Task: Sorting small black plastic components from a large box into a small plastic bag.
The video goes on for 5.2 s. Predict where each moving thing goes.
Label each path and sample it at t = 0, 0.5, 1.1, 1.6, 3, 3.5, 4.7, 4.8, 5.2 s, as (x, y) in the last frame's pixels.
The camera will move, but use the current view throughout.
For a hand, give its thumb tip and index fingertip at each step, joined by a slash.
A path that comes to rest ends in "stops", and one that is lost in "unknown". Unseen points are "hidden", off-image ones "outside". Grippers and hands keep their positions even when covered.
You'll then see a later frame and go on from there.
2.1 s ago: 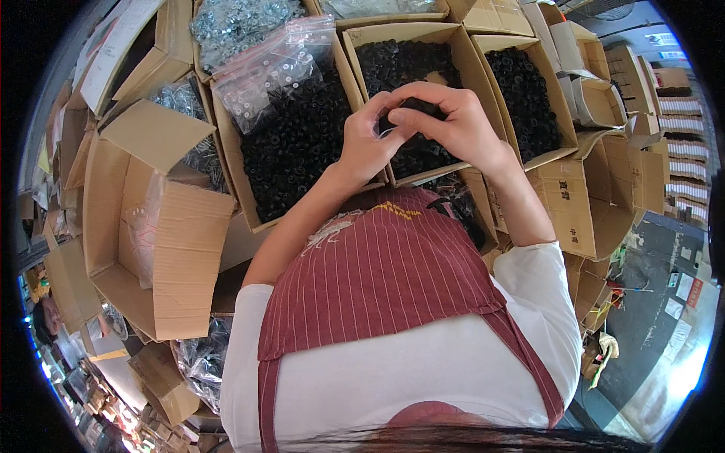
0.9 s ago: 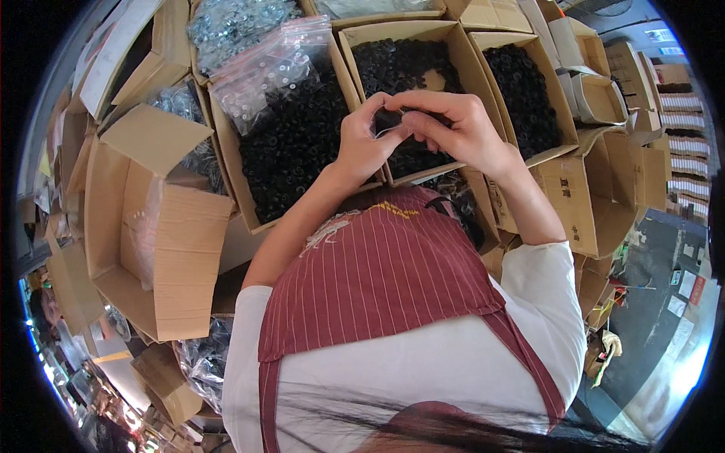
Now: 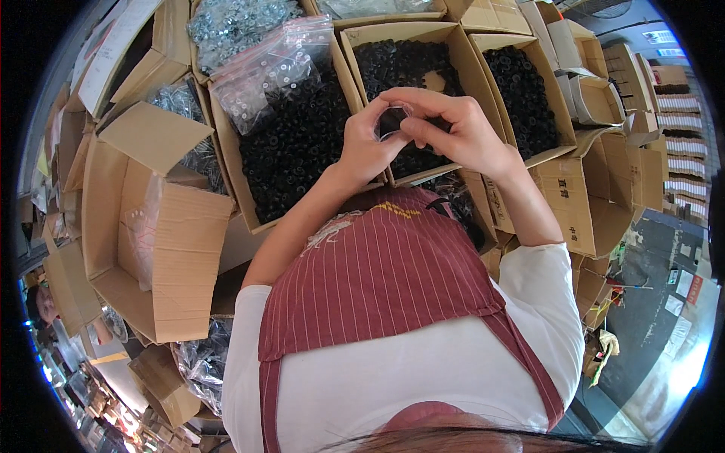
small clear zip bag: (392, 121) (392, 123) (392, 124) (392, 125) (352, 112) (356, 113) (387, 125) (395, 113) (385, 111)
left hand: (412, 129)/(412, 106) (417, 126)/(412, 116) (416, 127)/(413, 118) (415, 129)/(414, 121) (374, 106)/(369, 100) (377, 107)/(370, 102) (379, 84)/(395, 81) (380, 73)/(403, 68) (338, 78)/(368, 61)
right hand: (408, 124)/(389, 101) (421, 90)/(410, 88) (442, 115)/(426, 108) (430, 101)/(435, 105) (434, 90)/(419, 88) (420, 117)/(404, 99) (424, 119)/(402, 101) (427, 115)/(393, 93) (414, 125)/(389, 95)

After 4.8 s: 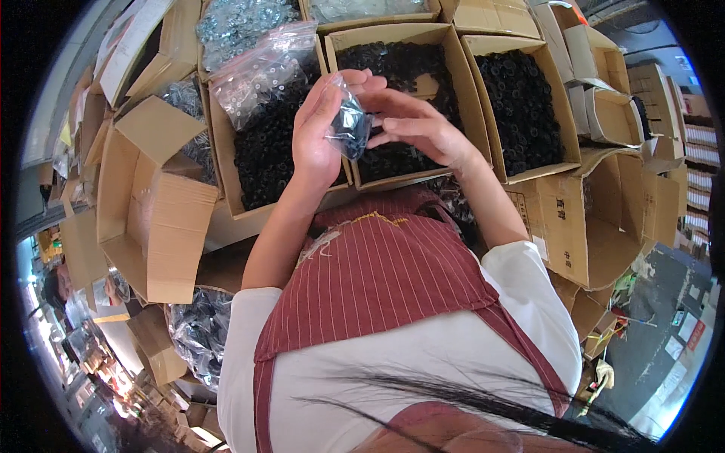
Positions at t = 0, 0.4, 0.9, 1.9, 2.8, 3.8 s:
small clear zip bag: (349, 120) (336, 119) (348, 114) (362, 120) (370, 120) (376, 129)
left hand: (330, 83)/(362, 74) (287, 91)/(323, 71) (303, 108)/(331, 94) (313, 118)/(344, 108) (313, 119)/(339, 108) (326, 119)/(352, 117)
right hand: (386, 122)/(362, 98) (362, 133)/(345, 103) (375, 107)/(368, 83) (387, 116)/(367, 88) (381, 123)/(367, 100) (387, 115)/(378, 111)

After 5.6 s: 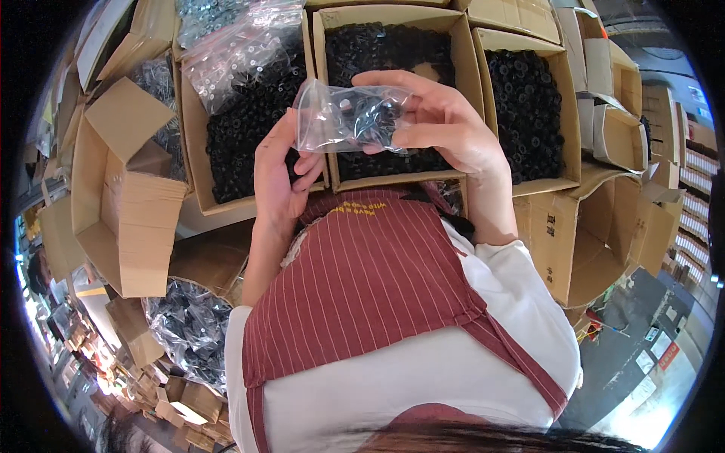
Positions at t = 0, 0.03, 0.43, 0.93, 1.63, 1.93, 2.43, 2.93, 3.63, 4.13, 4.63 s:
small clear zip bag: (351, 118) (352, 118) (355, 119) (348, 116) (354, 127) (356, 128) (357, 128) (356, 125) (295, 132) (318, 127) (321, 128)
left hand: (285, 114)/(313, 116) (285, 115)/(313, 117) (290, 125)/(307, 125) (283, 125)/(297, 122) (290, 134)/(301, 127) (290, 134)/(304, 126) (291, 128)/(307, 124) (288, 126)/(304, 122) (258, 132)/(273, 133) (251, 135)/(262, 131) (255, 135)/(271, 133)
right hand: (398, 138)/(362, 82) (398, 138)/(362, 82) (404, 96)/(368, 81) (411, 92)/(377, 76) (397, 136)/(376, 98) (399, 119)/(376, 102) (414, 102)/(376, 100) (406, 97)/(373, 97) (351, 159)/(322, 114) (370, 151)/(343, 95) (376, 148)/(338, 99)

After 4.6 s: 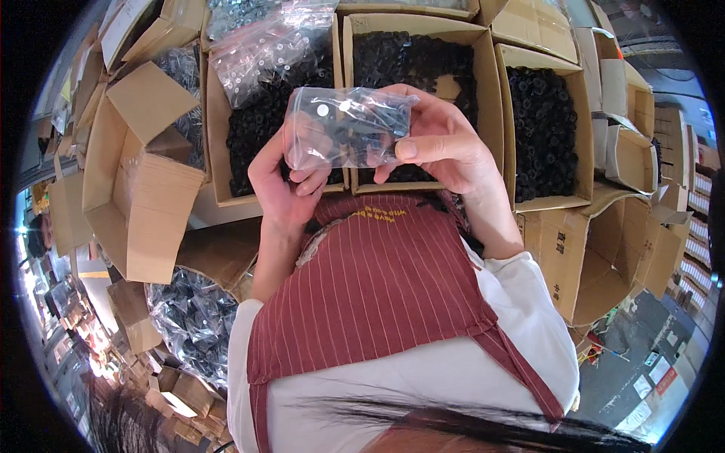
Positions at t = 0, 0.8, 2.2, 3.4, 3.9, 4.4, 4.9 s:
small clear zip bag: (349, 128) (355, 133) (395, 76) (360, 92) (388, 122) (402, 131) (398, 127)
handful of small black plastic parts: hidden hidden hidden (414, 138) (458, 156) (444, 139) (434, 126)
left hand: (282, 129)/(298, 129) (298, 129)/(319, 129) (385, 84)/(400, 78) (352, 99)/(352, 85) (405, 137)/(398, 107) (414, 148)/(415, 113) (412, 143)/(414, 111)
right hand: (403, 150)/(367, 101) (397, 147)/(376, 114) (409, 100)/(386, 94) (414, 102)/(394, 115) (441, 115)/(424, 121) (434, 95)/(396, 102) (437, 87)/(396, 89)

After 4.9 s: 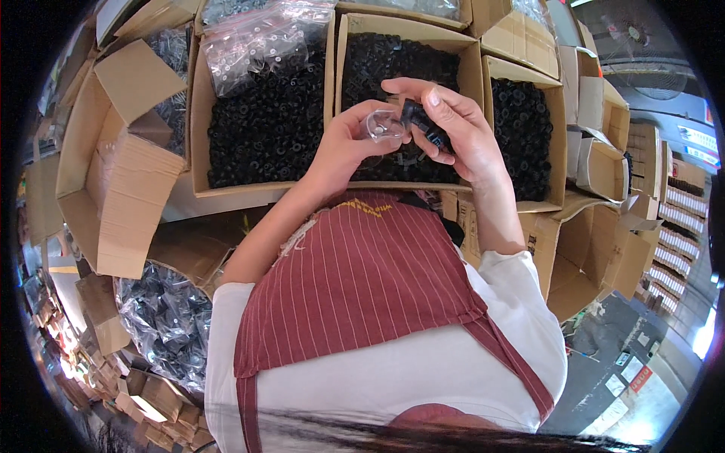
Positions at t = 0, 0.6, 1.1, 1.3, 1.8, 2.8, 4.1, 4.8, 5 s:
small clear zip bag: (385, 126) (386, 129) (381, 152) (382, 150) (391, 107) (398, 112) (387, 130) (376, 147) (374, 125)
handful of small black plastic parts: (426, 126) (445, 131) (441, 144) (441, 131) (475, 134) (485, 130) (464, 140) (442, 120) (436, 115)
left hand: (399, 142)/(402, 111) (399, 148)/(406, 116) (393, 144)/(407, 123) (392, 146)/(408, 123) (386, 136)/(400, 103) (377, 138)/(382, 110) (393, 148)/(397, 130) (405, 157)/(405, 131) (400, 144)/(401, 122)
right hand: (433, 89)/(391, 88) (420, 119)/(407, 116) (409, 153)/(387, 131) (411, 133)/(396, 116) (440, 107)/(423, 91) (456, 97)/(440, 85) (432, 110)/(413, 105) (399, 119)/(388, 124) (411, 83)/(393, 86)

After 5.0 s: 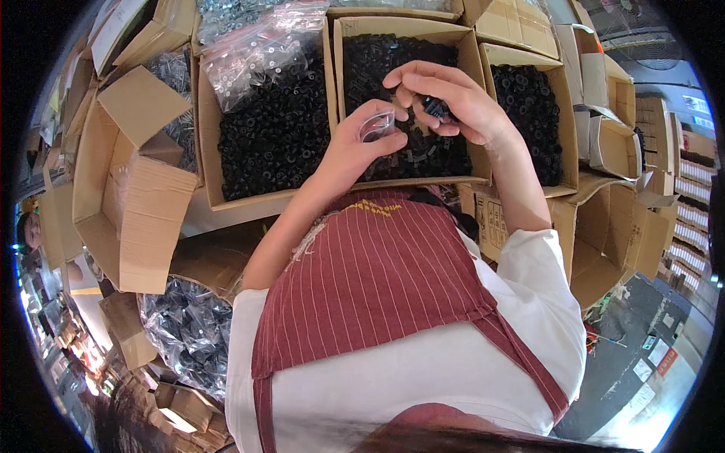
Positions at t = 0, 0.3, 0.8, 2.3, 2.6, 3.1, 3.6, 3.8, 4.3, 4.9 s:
small clear zip bag: (377, 125) (385, 126) (387, 131) (392, 133) (385, 129) (387, 140) (401, 132) (393, 137) (395, 142) (394, 127)
handful of small black plastic parts: (436, 109) (432, 120) (427, 125) (444, 116) (439, 112) hidden hidden hidden hidden hidden
left hand: (405, 141)/(403, 119) (412, 136)/(408, 116) (409, 143)/(407, 118) (409, 145)/(410, 130) (406, 141)/(408, 127) (405, 151)/(410, 135) (381, 117)/(384, 115) (382, 127)/(380, 128) (386, 126)/(383, 129) (354, 94)/(369, 104)
right hand: (407, 80)/(390, 85) (419, 118)/(377, 100) (394, 112)/(384, 101) (431, 93)/(412, 89) (442, 76)/(415, 74) (414, 143)/(404, 135) (421, 127)/(420, 112) (408, 129)/(406, 107) (413, 139)/(414, 130) (419, 149)/(390, 135)

